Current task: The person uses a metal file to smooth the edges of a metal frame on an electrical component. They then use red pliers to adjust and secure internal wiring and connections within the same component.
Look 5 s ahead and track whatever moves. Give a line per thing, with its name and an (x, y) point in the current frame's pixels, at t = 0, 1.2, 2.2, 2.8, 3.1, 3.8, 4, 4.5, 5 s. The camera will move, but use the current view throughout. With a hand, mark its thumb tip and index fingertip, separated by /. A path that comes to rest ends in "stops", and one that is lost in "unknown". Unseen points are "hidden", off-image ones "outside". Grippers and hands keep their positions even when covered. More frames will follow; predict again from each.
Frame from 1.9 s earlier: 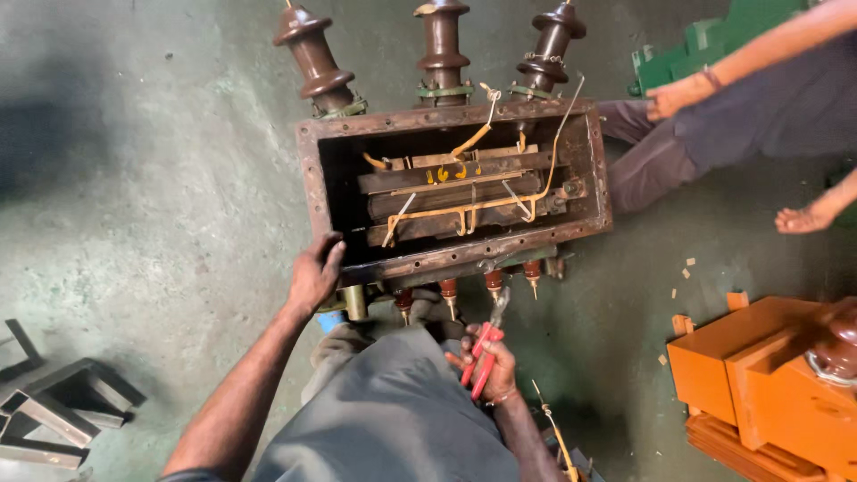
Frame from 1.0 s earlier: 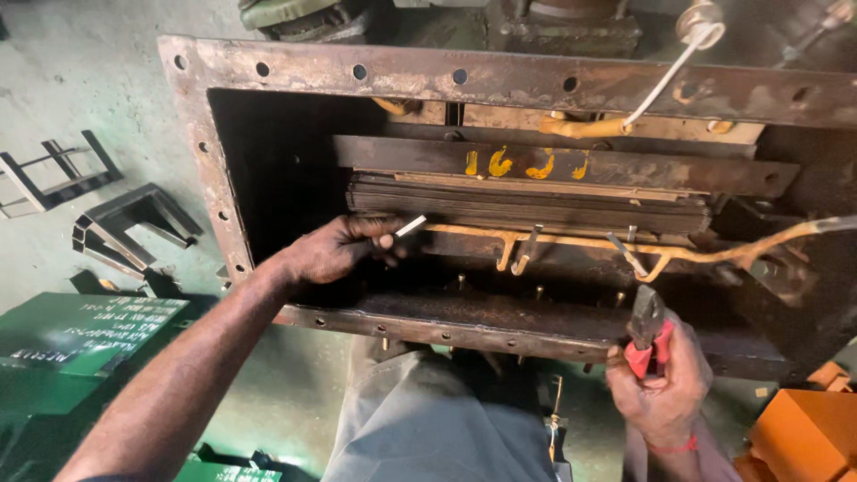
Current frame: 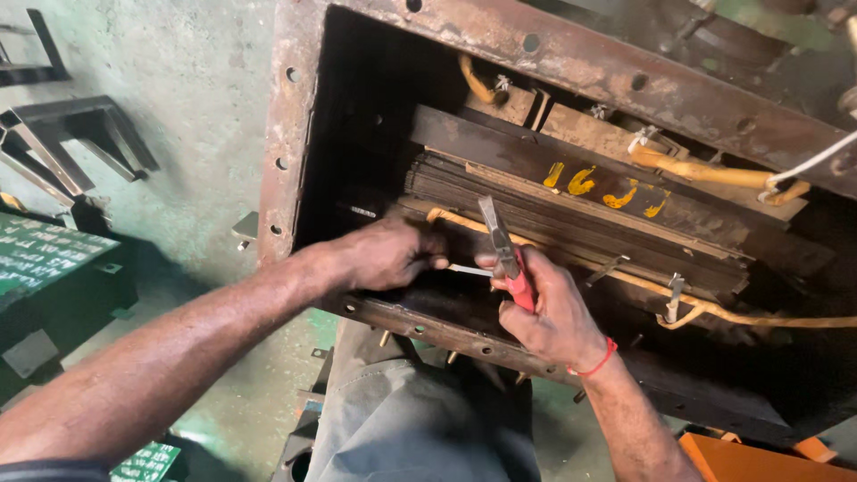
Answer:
red-handled pliers: (510, 268) (592, 276) (652, 299) (541, 204) (542, 193) (529, 189) (533, 183) (535, 190) (547, 218)
paper-wrapped lead wire with bare tip: (449, 266) (422, 255) (422, 255) (453, 269) (451, 269) (467, 274) (468, 271) (389, 237) (448, 253)
left hand: (430, 266)/(443, 261) (451, 213)/(446, 190) (567, 330)/(597, 274) (512, 248)/(540, 211) (516, 241)/(548, 217) (518, 263)/(534, 244) (517, 263)/(534, 220) (562, 234)/(576, 182) (558, 248)/(577, 255)
right hand: (518, 308)/(499, 264) (588, 326)/(575, 294) (683, 297)/(700, 184) (526, 205)/(570, 83) (526, 181)/(565, 100) (518, 166)/(540, 142) (507, 156)/(550, 141) (507, 160)/(546, 157) (544, 166)/(552, 163)

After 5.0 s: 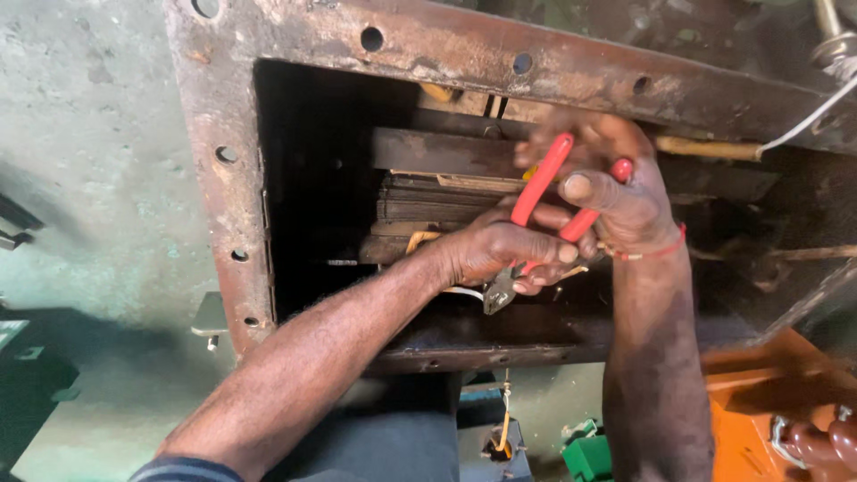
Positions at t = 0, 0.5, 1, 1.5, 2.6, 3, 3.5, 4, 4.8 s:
red-handled pliers: (549, 221) (510, 225) (502, 206) (511, 206) (562, 228) (572, 219) (561, 205) (538, 206) (505, 201)
paper-wrapped lead wire with bare tip: (458, 291) (394, 260) hidden hidden (462, 270) (465, 279) (463, 280) (461, 284) (382, 263)
left hand: (566, 249)/(581, 247) (498, 279)/(491, 276) (489, 252)/(478, 275) (488, 258)/(487, 280) (441, 308)/(465, 265) (462, 308)/(462, 275) (461, 308)/(460, 277) (462, 311)/(467, 281) (435, 306)/(440, 291)
right hand: (540, 173)/(544, 162) (531, 182)/(503, 169) (503, 131)/(489, 124) (544, 160)/(520, 128) (653, 229)/(586, 128) (662, 240)/(575, 138) (653, 223)/(543, 145) (570, 201)/(516, 175) (510, 177)/(493, 135)

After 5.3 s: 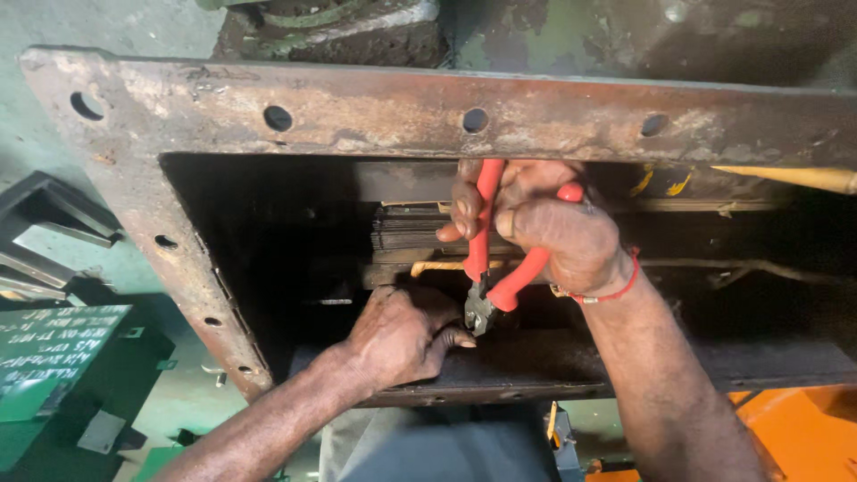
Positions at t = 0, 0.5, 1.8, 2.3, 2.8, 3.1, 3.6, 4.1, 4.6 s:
red-handled pliers: (498, 261) (628, 395) (479, 438) (488, 404) (476, 389) (472, 383) (442, 357) (567, 456) (616, 433)
paper-wrapped lead wire with bare tip: (428, 307) (470, 318) (465, 314) (464, 316) (469, 316) (470, 315) (464, 311) (439, 322) (435, 302)
left hand: (464, 345)/(458, 328) (408, 347)/(459, 312) (425, 346)/(462, 304) (429, 340)/(451, 317) (414, 350)/(431, 334) (427, 338)/(426, 328) (422, 317)/(417, 311) (384, 343)/(399, 321) (389, 326)/(391, 320)
right hand: (515, 226)/(503, 233) outside/(740, 289) outside outside/(523, 467) (534, 457)/(472, 455) (496, 457)/(457, 446) outside/(397, 479) outside/(666, 481) outside

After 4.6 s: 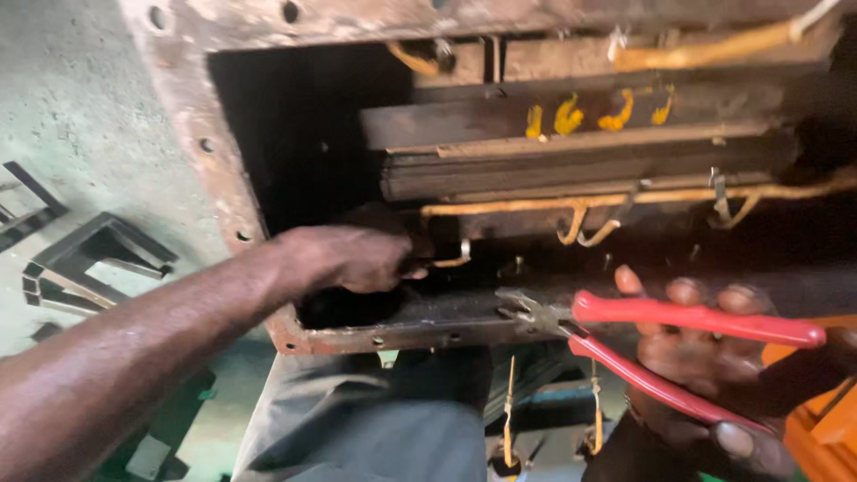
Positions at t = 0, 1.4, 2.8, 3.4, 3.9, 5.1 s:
red-handled pliers: (629, 337) (448, 303) (466, 292) (472, 290) (437, 308) (461, 303)
paper-wrapped lead wire with bare tip: (449, 262) (455, 273) (429, 278) (430, 264) (440, 262) (432, 267)
left hand: (407, 285)/(409, 284) (406, 288)/(414, 285) (381, 297)/(387, 290) (403, 278)/(394, 275) (395, 286)/(401, 271) (394, 286)/(396, 277)
right hand: (781, 437)/(747, 363) (432, 388)/(450, 375) (459, 338)/(470, 346) (488, 323)/(477, 358) (451, 345)/(449, 362) (482, 331)/(501, 332)

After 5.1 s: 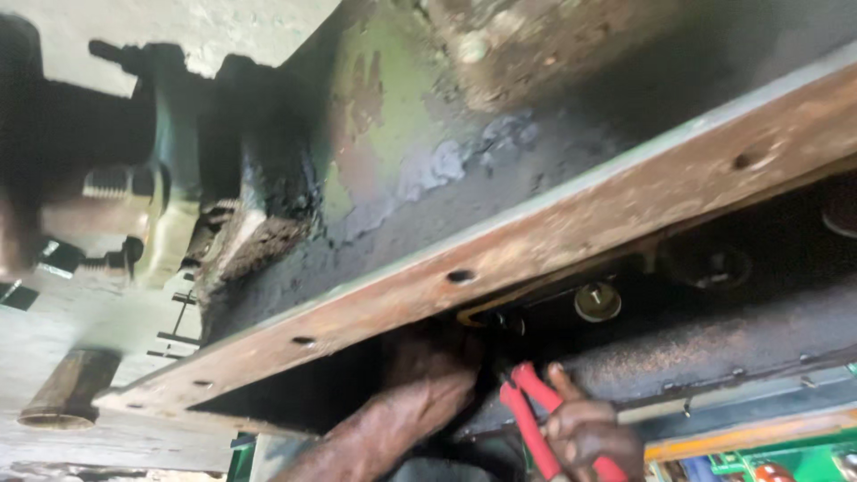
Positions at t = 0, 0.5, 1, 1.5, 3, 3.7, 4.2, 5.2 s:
red-handled pliers: (533, 408) (547, 403) (543, 370) (534, 391) outside outside outside outside
paper-wrapped lead wire with bare tip: (501, 319) hidden hidden hidden (387, 346) (398, 333) (402, 357) (471, 336)
paper-wrapped lead wire with bare tip: (696, 276) (696, 276) (696, 276) (696, 276) (696, 276) (696, 276) (696, 276) (662, 273)
left hand: (469, 361)/(469, 346) (458, 365)/(472, 350) (471, 345)/(483, 328) (473, 344)/(484, 323) (466, 371)/(491, 328) (464, 372)/(484, 327) (499, 429)/(528, 371) (633, 307)/(624, 286)
right hand: (565, 440)/(586, 441) (601, 443)/(642, 436) (567, 385)/(621, 278) (532, 368)/(563, 344) outside outside outside outside

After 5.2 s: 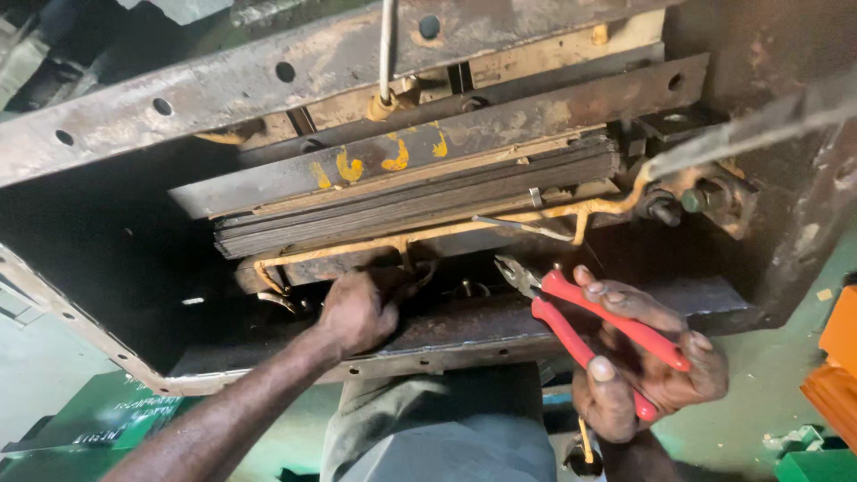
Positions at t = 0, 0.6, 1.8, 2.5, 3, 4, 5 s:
red-handled pliers: (578, 317) (496, 334) (276, 257) (214, 254) (285, 262) (274, 268) (251, 224)
paper-wrapped lead wire with bare tip: (422, 278) (364, 293) (312, 301) (352, 275) hidden hidden (305, 315)
left hand: (399, 302)/(402, 289) (286, 305)/(298, 290) (317, 296)/(341, 282) (344, 292)/(357, 245) (353, 329)/(367, 257) (318, 343)/(344, 248) (317, 304)/(371, 268)
right hand: (606, 354)/(707, 336) (540, 390)/(582, 312) (282, 238)/(280, 154) (229, 259)/(195, 234) (280, 255)/(282, 188) (274, 308)/(282, 184) (220, 250)/(288, 140)

